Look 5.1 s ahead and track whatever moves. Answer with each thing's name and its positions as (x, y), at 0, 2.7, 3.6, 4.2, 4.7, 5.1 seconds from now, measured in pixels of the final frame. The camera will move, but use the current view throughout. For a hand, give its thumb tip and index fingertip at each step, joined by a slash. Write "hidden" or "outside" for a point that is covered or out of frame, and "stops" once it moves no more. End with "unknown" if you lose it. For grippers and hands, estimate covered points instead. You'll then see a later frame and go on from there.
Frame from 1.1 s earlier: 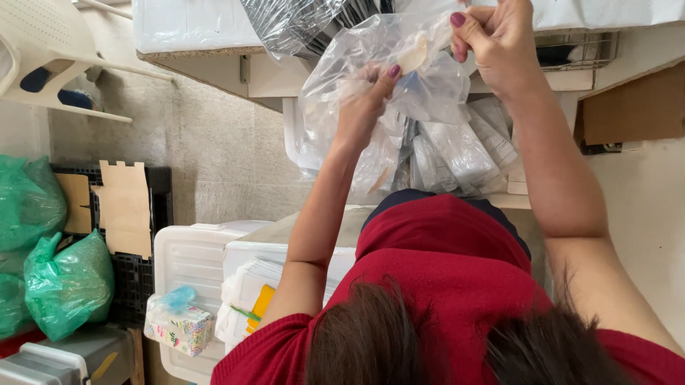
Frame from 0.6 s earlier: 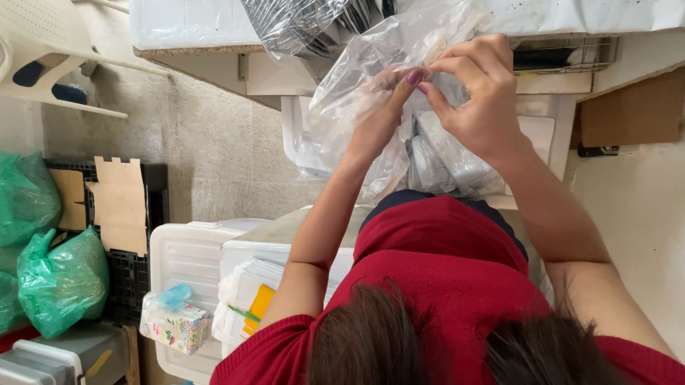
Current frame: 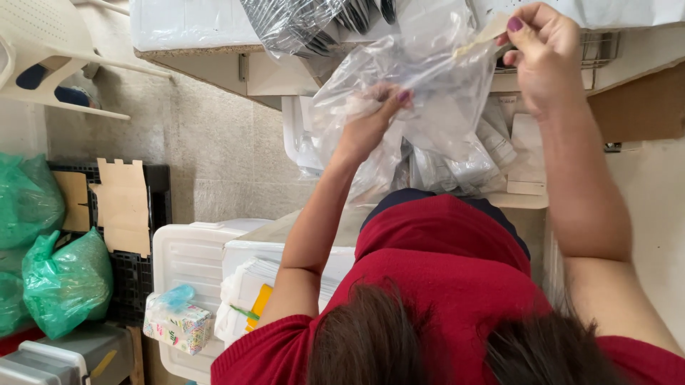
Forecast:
clear plastic bag: (407, 91) (422, 76) (440, 90) (456, 77) (432, 95) (422, 91)
left hand: (405, 90)/(409, 102) (391, 83)/(396, 79) (362, 90)/(370, 58) (334, 85)/(378, 81) (360, 98)/(380, 75) (368, 110)/(378, 105)
right hand: (506, 28)/(504, 26) outside outside unknown

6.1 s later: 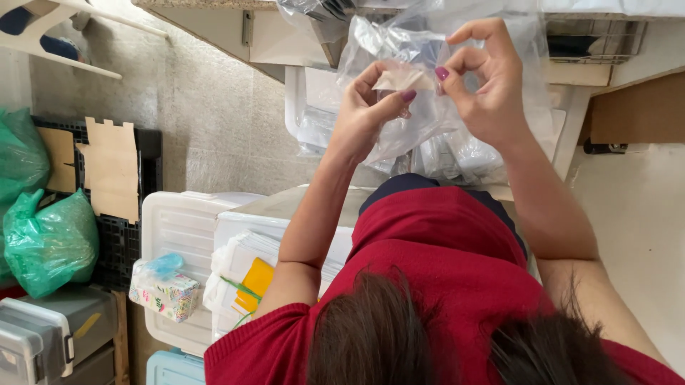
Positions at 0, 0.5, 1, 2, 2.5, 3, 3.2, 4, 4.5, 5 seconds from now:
clear plastic bag: (444, 80) (472, 77) (490, 76) (502, 82) (496, 74) (491, 69) (493, 76) (492, 79) (485, 149) (452, 143)
left hand: (413, 96)/(407, 76) (418, 99)/(413, 77) (408, 95)/(401, 83) (424, 96)/(428, 41) (436, 91)/(436, 51) (437, 91)/(432, 53) (430, 93)/(436, 48) (438, 100)/(444, 34) (441, 114)/(460, 45) (439, 103)/(446, 32)
right hand: (439, 67)/(453, 44) (452, 65)/(416, 56) (458, 74)/(431, 48) (444, 71)/(449, 91) (446, 77)/(447, 80) (446, 77)/(444, 78) (452, 71)/(450, 85) (457, 86)/(455, 96) (464, 103)/(457, 110) (456, 101)/(451, 95)

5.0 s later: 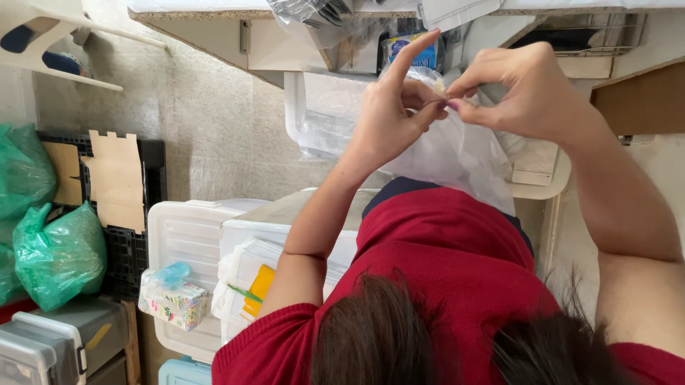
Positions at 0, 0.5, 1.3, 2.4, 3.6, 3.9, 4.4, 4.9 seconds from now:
clear plastic bag: (449, 144) (456, 128) (452, 117) (454, 107) (450, 104) (447, 104) (449, 104) (448, 83)
left hand: (434, 106)/(438, 35) (445, 110)/(468, 36) (446, 82)/(447, 86) (450, 98)/(462, 99) (454, 95)/(462, 92) (449, 92)/(456, 92) (427, 72)/(426, 77) (434, 71)/(439, 57)
right hand: (451, 103)/(447, 97) (467, 101)/(461, 105) (462, 80)/(454, 78) (471, 92)/(463, 92) (467, 75)/(464, 84) (467, 72)/(464, 83) (463, 72)/(463, 68) (456, 78)/(455, 62)

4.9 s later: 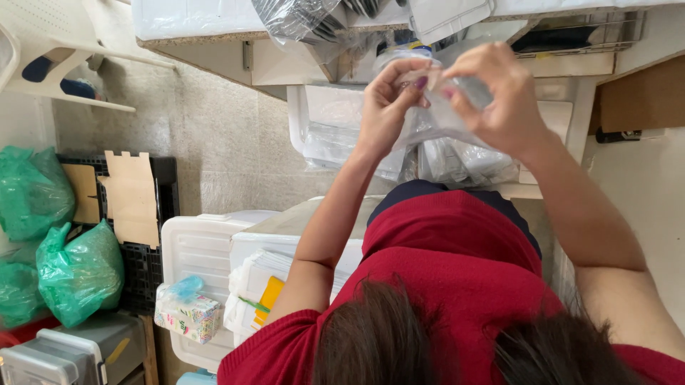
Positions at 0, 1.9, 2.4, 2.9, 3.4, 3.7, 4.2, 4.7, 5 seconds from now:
clear plastic bag: (441, 96) (467, 78) (459, 78) (458, 87) (455, 90) (457, 113) (441, 101) stops
left hand: (427, 85)/(431, 72) (459, 89)/(465, 85) (474, 84)/(481, 80) (468, 95)/(483, 92) (463, 100)/(481, 98) (463, 103)/(476, 99) (472, 97)/(481, 96) (476, 99)/(481, 107) (481, 98)/(480, 111)

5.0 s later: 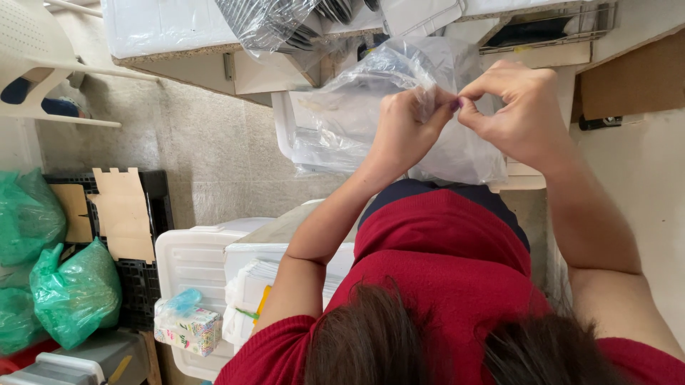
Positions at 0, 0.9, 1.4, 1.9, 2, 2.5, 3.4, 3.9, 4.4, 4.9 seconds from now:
clear plastic bag: (412, 109) (433, 114) (424, 102) (419, 102) (420, 101) (433, 100) (431, 95) (442, 100) (448, 110) (439, 112)
left hand: (454, 103)/(454, 115) (451, 104)/(456, 101) (445, 97)/(451, 93) (447, 94)/(454, 98) (447, 93)/(456, 98) (442, 92)/(453, 97) (452, 98)/(457, 94) (452, 100)/(457, 97) (413, 75)/(419, 76) (392, 86)/(407, 74)
right hand: (465, 100)/(462, 104) (462, 89)/(458, 94) (457, 88)/(452, 87) (461, 88)/(456, 97) (463, 87)/(459, 97) (467, 83)/(463, 90) (462, 93)/(463, 96) (469, 90)/(467, 93) (480, 102)/(490, 67) (465, 118)/(466, 71)

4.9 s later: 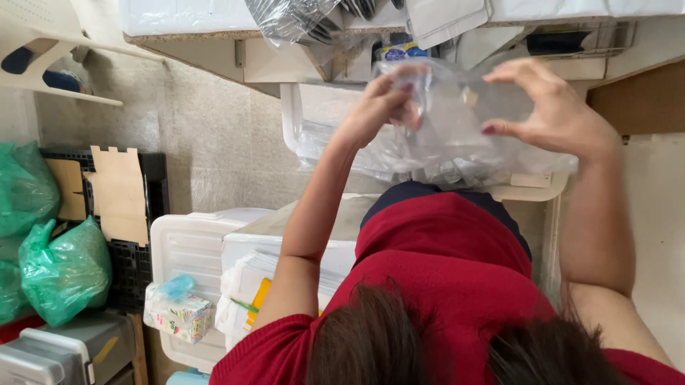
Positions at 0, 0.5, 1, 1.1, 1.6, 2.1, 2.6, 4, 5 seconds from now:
clear plastic bag: (455, 120) (426, 131) (384, 97) (387, 90) (344, 76) (341, 72) (346, 68) (346, 65) (307, 83)
plastic-wrapped bundle of dark pouches: (305, 19) (305, 19) (305, 19) (305, 19) (305, 19) (305, 19) outside outside outside
left hand: (411, 90)/(426, 80) (351, 148)/(357, 144) (291, 52)/(281, 53) (293, 43)/(288, 50) (247, 30)/(267, 32) (255, 34)/(263, 22) (307, 61)/(301, 50) (307, 49)/(311, 34) (275, 55)/(278, 45)
right hand: (483, 129)/(486, 82) (442, 103)/(448, 105) outside outside outside outside outside outside (339, 36)/(349, 28)

